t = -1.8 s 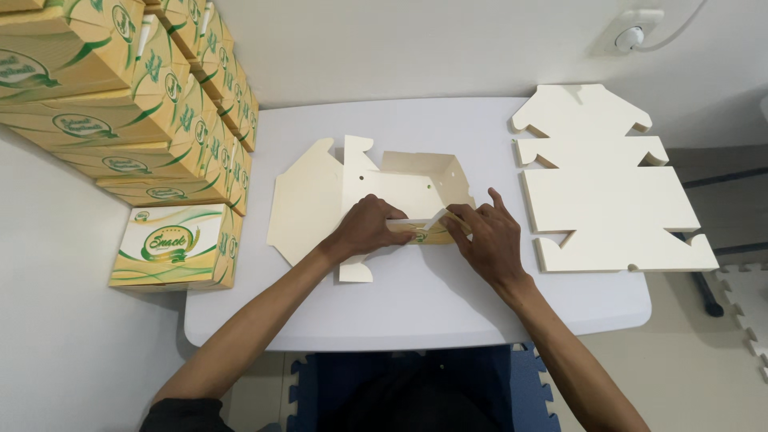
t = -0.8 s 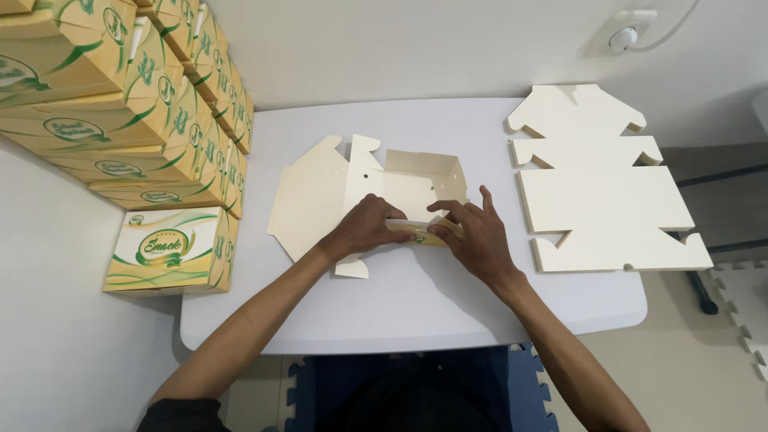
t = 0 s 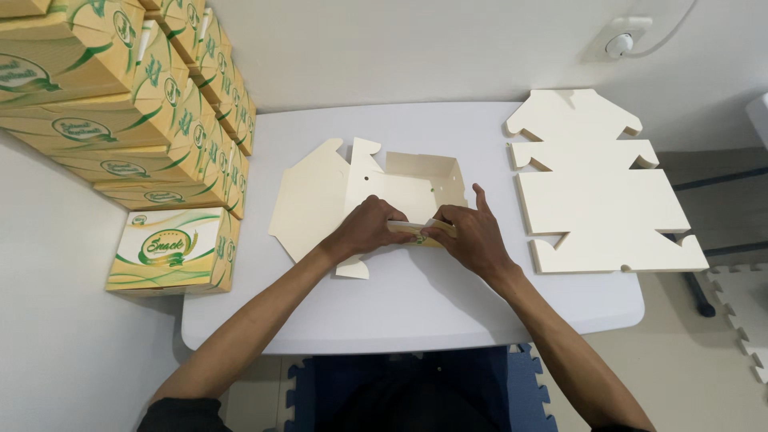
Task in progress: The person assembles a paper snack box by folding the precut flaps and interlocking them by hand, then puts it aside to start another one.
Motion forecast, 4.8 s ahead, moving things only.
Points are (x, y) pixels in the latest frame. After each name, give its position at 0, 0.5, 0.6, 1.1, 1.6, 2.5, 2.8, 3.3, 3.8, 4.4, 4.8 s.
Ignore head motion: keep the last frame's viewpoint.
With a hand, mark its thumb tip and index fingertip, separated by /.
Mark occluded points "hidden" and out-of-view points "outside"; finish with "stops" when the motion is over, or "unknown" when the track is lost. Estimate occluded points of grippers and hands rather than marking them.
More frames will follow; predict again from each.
left hand: (411, 240)/(407, 234) (413, 242)/(416, 233) (410, 239)/(410, 231) (414, 240)/(414, 234) (403, 252)/(408, 230) (371, 233)/(369, 227) (381, 229)/(381, 219) (396, 232)/(401, 225) (403, 231)/(402, 223) (410, 237)/(398, 228) (407, 239)/(405, 227)
right hand: (426, 234)/(434, 227) (424, 239)/(431, 232) (424, 240)/(427, 230) (417, 235)/(423, 228) (419, 232)/(427, 226) (416, 232)/(417, 223) (414, 235)/(416, 227) (414, 237)/(413, 228) (416, 240)/(418, 225) (415, 239)/(416, 224) (419, 240)/(423, 231)

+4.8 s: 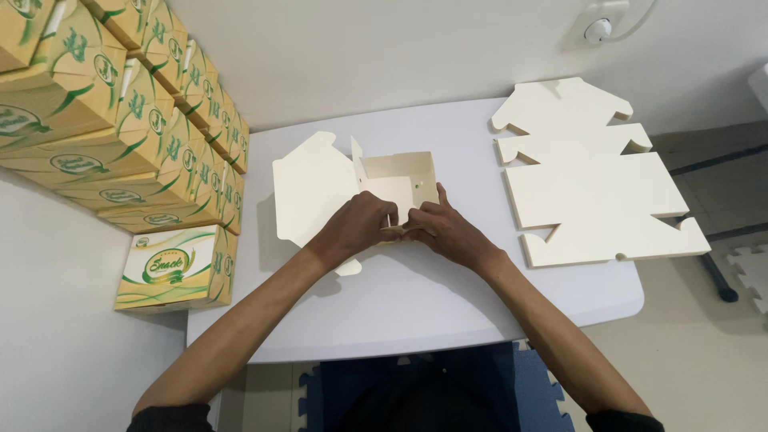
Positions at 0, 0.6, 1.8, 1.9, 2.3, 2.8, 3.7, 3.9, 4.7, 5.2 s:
yellow and cream paper snack box: (367, 188) (390, 189) (389, 166) (388, 166) (400, 168) stops
left hand: (395, 241)/(392, 230) (380, 239)/(384, 235) (372, 229)/(381, 209) (380, 227)/(385, 208) (379, 220)/(384, 209) (382, 216)/(383, 208) (385, 215)/(385, 205) (386, 213)/(384, 205) (385, 214)/(383, 206) (387, 215)/(387, 202)
right hand: (408, 241)/(411, 232) (432, 199)/(426, 191) (472, 217)/(441, 200) (470, 211)/(434, 194) (423, 219)/(422, 208) (415, 217)/(414, 197) (392, 201)/(409, 200) (407, 212)/(408, 203) (406, 207)/(407, 199) (401, 209)/(400, 196)

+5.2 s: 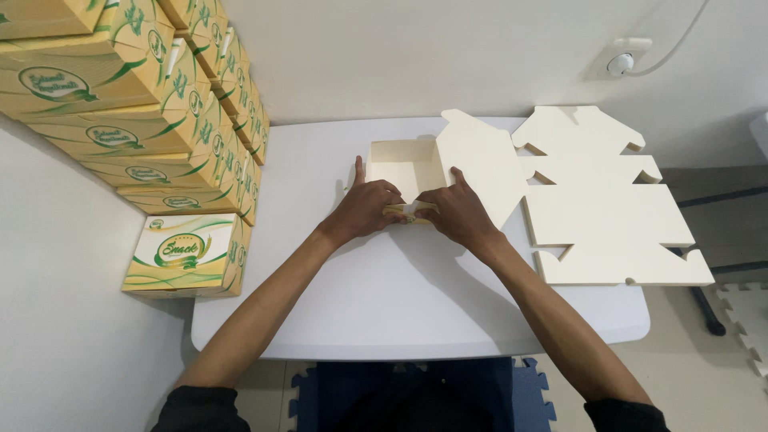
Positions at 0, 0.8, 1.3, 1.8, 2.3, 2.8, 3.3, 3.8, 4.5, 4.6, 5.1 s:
yellow and cream paper snack box: (428, 175) (430, 175) (430, 177) (431, 175) (432, 174) (431, 174) (433, 197) (419, 208) (418, 211) (418, 213) (409, 231)
left hand: (405, 220)/(406, 207) (403, 221)/(403, 208) (403, 221)/(405, 208) (402, 221)/(402, 211) (402, 218)/(403, 210) (406, 221)/(401, 213) (388, 178)/(377, 152) (365, 180)/(347, 189) (379, 164)/(372, 150) (384, 162)/(377, 143) (433, 165)/(445, 144)
right hand: (420, 216)/(420, 203) (415, 213)/(415, 206) (420, 221)/(415, 209) (418, 220)/(412, 205) (407, 217)/(415, 207) (404, 210)/(409, 201) (491, 234)/(527, 205) (475, 182)/(497, 157) (455, 168)/(457, 166) (454, 170)/(457, 169) (441, 186)/(445, 184)

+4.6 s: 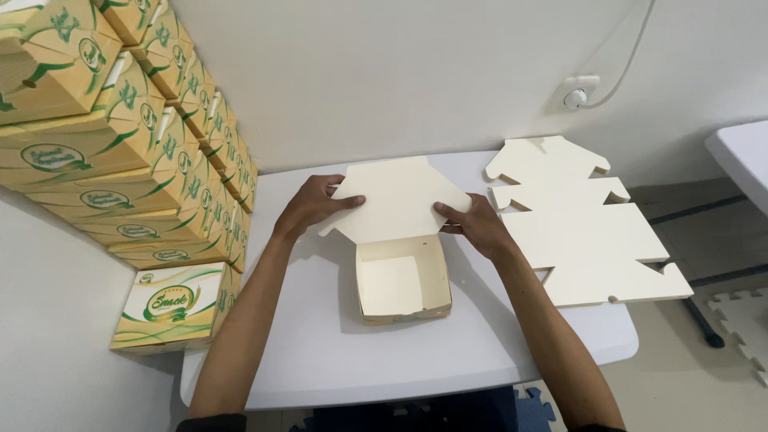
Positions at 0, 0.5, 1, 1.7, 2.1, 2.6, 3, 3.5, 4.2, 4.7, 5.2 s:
yellow and cream paper snack box: (400, 248) (391, 266) (395, 260) (404, 260) (400, 264) (401, 264) (400, 263) (400, 257) (411, 242) stops
left hand: (364, 202)/(357, 185) (410, 202)/(420, 182) (421, 190)/(437, 188) (417, 196)/(432, 193) (411, 196)/(427, 197) (433, 182)/(436, 178) (419, 193)/(426, 188) (423, 191)/(431, 183) (371, 207)/(368, 182) (373, 196)/(380, 181) (381, 197)/(378, 181)
right hand: (429, 205)/(433, 203) (418, 221)/(423, 219) (421, 228)/(423, 222) (423, 227)/(420, 227) (452, 206)/(417, 208) (420, 213)/(418, 211) (418, 215)/(418, 213) (420, 222)/(423, 213) (456, 224)/(453, 208) (388, 183)/(393, 159) (382, 179)/(388, 164)

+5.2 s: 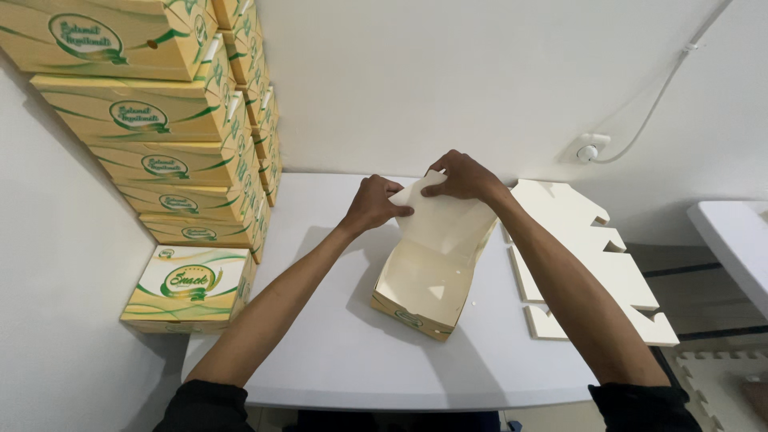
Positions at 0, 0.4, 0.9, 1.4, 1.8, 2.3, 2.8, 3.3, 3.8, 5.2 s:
yellow and cream paper snack box: (432, 257) (435, 260) (429, 257) (428, 261) (426, 260) (432, 255) (437, 254) (437, 267) (433, 269) (432, 231)
left hand: (411, 212)/(408, 197) (421, 204)/(417, 197) (403, 203)/(421, 202) (420, 218)/(419, 216) (420, 228)/(417, 222) (410, 225)/(410, 214) (421, 205)/(407, 192) (401, 247)/(399, 216) (403, 253)/(399, 222) (408, 215)/(401, 190)
right hand: (420, 195)/(424, 183) (429, 195)/(429, 184) (413, 192)/(412, 187) (406, 195)/(407, 193) (408, 192)/(406, 187) (454, 178)/(458, 140) (470, 213)/(476, 202) (498, 277)/(493, 229) (484, 269)/(478, 239) (465, 227)/(471, 201)

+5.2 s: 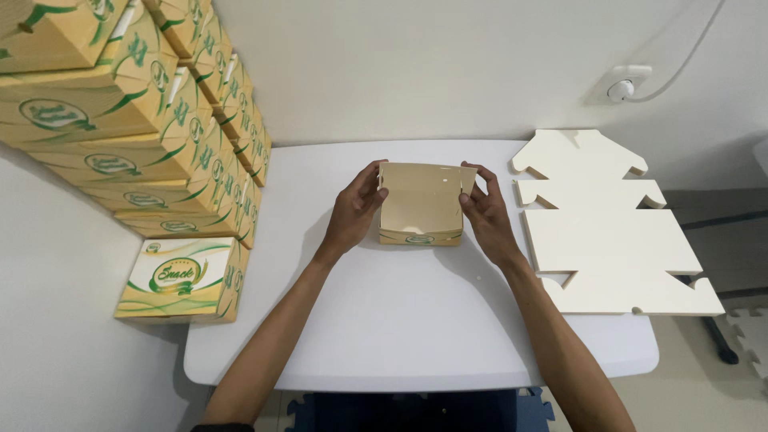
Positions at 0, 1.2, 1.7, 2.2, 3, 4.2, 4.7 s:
left hand: (391, 189)/(385, 160) (387, 205)/(387, 175) (385, 204)/(387, 174) (379, 201)/(379, 173) (386, 200)/(386, 168) stops

